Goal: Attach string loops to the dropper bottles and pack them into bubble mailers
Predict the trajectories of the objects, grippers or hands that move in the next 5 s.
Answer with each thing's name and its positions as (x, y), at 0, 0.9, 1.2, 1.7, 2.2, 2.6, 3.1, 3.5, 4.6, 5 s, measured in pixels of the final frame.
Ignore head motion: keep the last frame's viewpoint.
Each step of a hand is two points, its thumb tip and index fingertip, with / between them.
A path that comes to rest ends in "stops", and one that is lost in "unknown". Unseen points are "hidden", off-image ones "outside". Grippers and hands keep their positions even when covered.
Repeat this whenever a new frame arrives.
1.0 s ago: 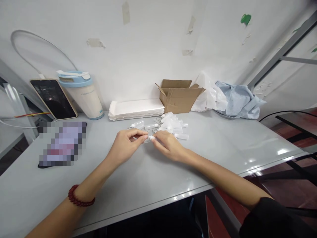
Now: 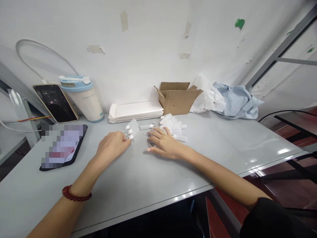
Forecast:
small clear dropper bottle with white cap: (146, 127) (146, 127) (146, 127) (142, 123) (153, 130) (154, 128) (154, 129) (153, 130) (152, 135) (151, 135)
left hand: (128, 141)/(123, 147) (130, 138)/(124, 146) (131, 137)/(125, 146) (131, 135)/(126, 145) (151, 138)/(152, 142) (148, 138)/(148, 145) (147, 137)/(146, 143) (144, 133)/(144, 138) (149, 139)/(147, 144) (148, 138)/(146, 145)
right hand: (147, 151)/(148, 144) (149, 147)/(151, 141) (143, 144)/(145, 135) (148, 128)/(141, 126) (158, 128)/(149, 127) (159, 127)/(154, 127) (160, 130)/(154, 127) (161, 131)/(153, 128) (158, 135)/(148, 134) (158, 134)/(149, 135)

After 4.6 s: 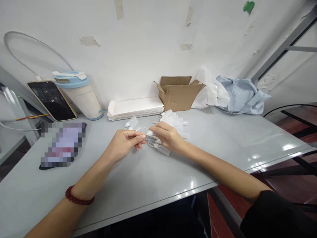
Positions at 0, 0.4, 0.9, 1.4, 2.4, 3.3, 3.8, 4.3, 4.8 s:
small clear dropper bottle with white cap: (152, 133) (151, 133) (152, 132) (152, 132) (152, 132) (150, 135) (151, 135) (135, 128) (135, 127)
left hand: (149, 137)/(147, 142) (148, 136)/(146, 143) (148, 135)/(147, 142) (147, 135)/(147, 141) (146, 135)/(147, 141) (147, 136)/(148, 144) (147, 138)/(145, 144) (129, 125)/(130, 128) (127, 132)/(128, 136)
right hand: (158, 132)/(148, 132) (159, 131)/(149, 133) (159, 130)/(150, 131) (158, 131)/(150, 131) (157, 131)/(150, 131) (158, 135)/(150, 134) (160, 134)/(150, 135) (152, 136)/(149, 129) (153, 144)/(161, 147)

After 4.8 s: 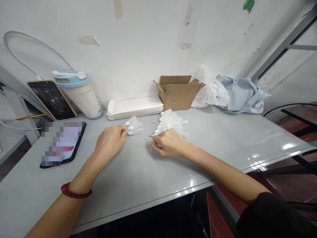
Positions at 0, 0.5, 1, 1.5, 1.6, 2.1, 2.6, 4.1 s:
small clear dropper bottle with white cap: (157, 147) (152, 146) (151, 144) (150, 142) (152, 140) (158, 134) stops
left hand: (126, 131)/(128, 135) (137, 133)/(137, 130) (146, 146)/(144, 150) (144, 143)/(144, 150) (144, 141)/(144, 147) (141, 136)/(140, 146) (146, 137)/(145, 145) (147, 138)/(148, 145)
right hand: (152, 143)/(160, 146) (153, 149)/(157, 145) (153, 150)/(152, 145) (149, 145)/(151, 142) (151, 143)/(151, 139) (155, 133)/(155, 132) (154, 134)/(154, 135) (155, 136)/(154, 140)

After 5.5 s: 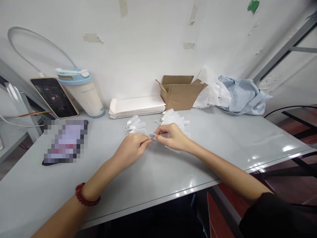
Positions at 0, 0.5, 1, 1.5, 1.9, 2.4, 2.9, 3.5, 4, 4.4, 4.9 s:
small clear dropper bottle with white cap: (159, 136) (159, 136) (156, 139) (157, 139) (157, 134) (157, 138) (157, 139) (158, 135) (157, 137) (144, 123) (139, 123)
left hand: (150, 139)/(146, 150) (150, 140)/(146, 150) (150, 143)/(147, 154) (149, 144)/(147, 155) (151, 138)/(152, 138) (150, 140)/(151, 148) (150, 140)/(152, 147) (152, 138)/(153, 136) (151, 139)/(153, 143) (134, 125)/(135, 129) (129, 125)/(129, 129)
right hand: (157, 137)/(157, 140) (157, 137)/(157, 140) (156, 142)/(156, 144) (156, 141)/(156, 145) (160, 129)/(163, 137) (159, 134)/(166, 140) (159, 134)/(164, 140) (160, 131)/(162, 136) (159, 132)/(161, 139) (159, 137)/(159, 133) (162, 140)/(163, 141)

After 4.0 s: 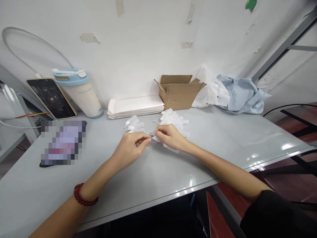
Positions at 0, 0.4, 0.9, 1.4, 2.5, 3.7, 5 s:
small clear dropper bottle with white cap: (156, 138) (142, 123) (138, 123) stops
small clear dropper bottle with white cap: hidden (158, 140) (159, 140) (158, 141) (158, 134) stops
left hand: (150, 140)/(151, 144) (132, 125)/(133, 129) (127, 125)/(128, 129) (140, 130)/(140, 131) (149, 135)/(149, 139) (150, 135)/(148, 140) (150, 139)/(150, 142)
right hand: (157, 133)/(159, 139) (158, 137)/(157, 133) (160, 140)/(162, 141) (160, 143)/(158, 142) (156, 134)/(154, 138) (155, 134)/(153, 136) (155, 134)/(155, 129)

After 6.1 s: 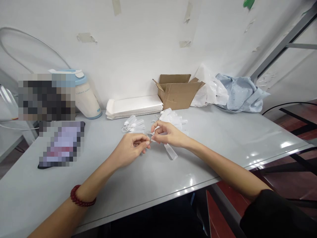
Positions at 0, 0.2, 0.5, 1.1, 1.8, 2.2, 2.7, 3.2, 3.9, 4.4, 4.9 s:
small clear dropper bottle with white cap: (156, 138) (156, 138) (156, 138) (154, 137) (136, 123) stops
small clear dropper bottle with white cap: (170, 151) (170, 151) (170, 151) (170, 151) (171, 152) (165, 149) (155, 137) (152, 141) (153, 139) stops
left hand: (151, 142)/(151, 147) (151, 142)/(151, 147) (151, 141)/(152, 146) (150, 139)/(150, 144) (129, 127)/(130, 132) (129, 130)/(128, 125) (143, 135)/(142, 128) (145, 133)/(146, 136) (147, 135)/(148, 138) stops
right hand: (153, 138)/(153, 134) (153, 138)/(153, 133) (153, 137)/(153, 133) (151, 134)/(154, 132) (162, 148)/(174, 150) (164, 148)/(171, 152) (154, 139)/(160, 142) (153, 144)/(159, 148) (153, 140)/(160, 145) stops

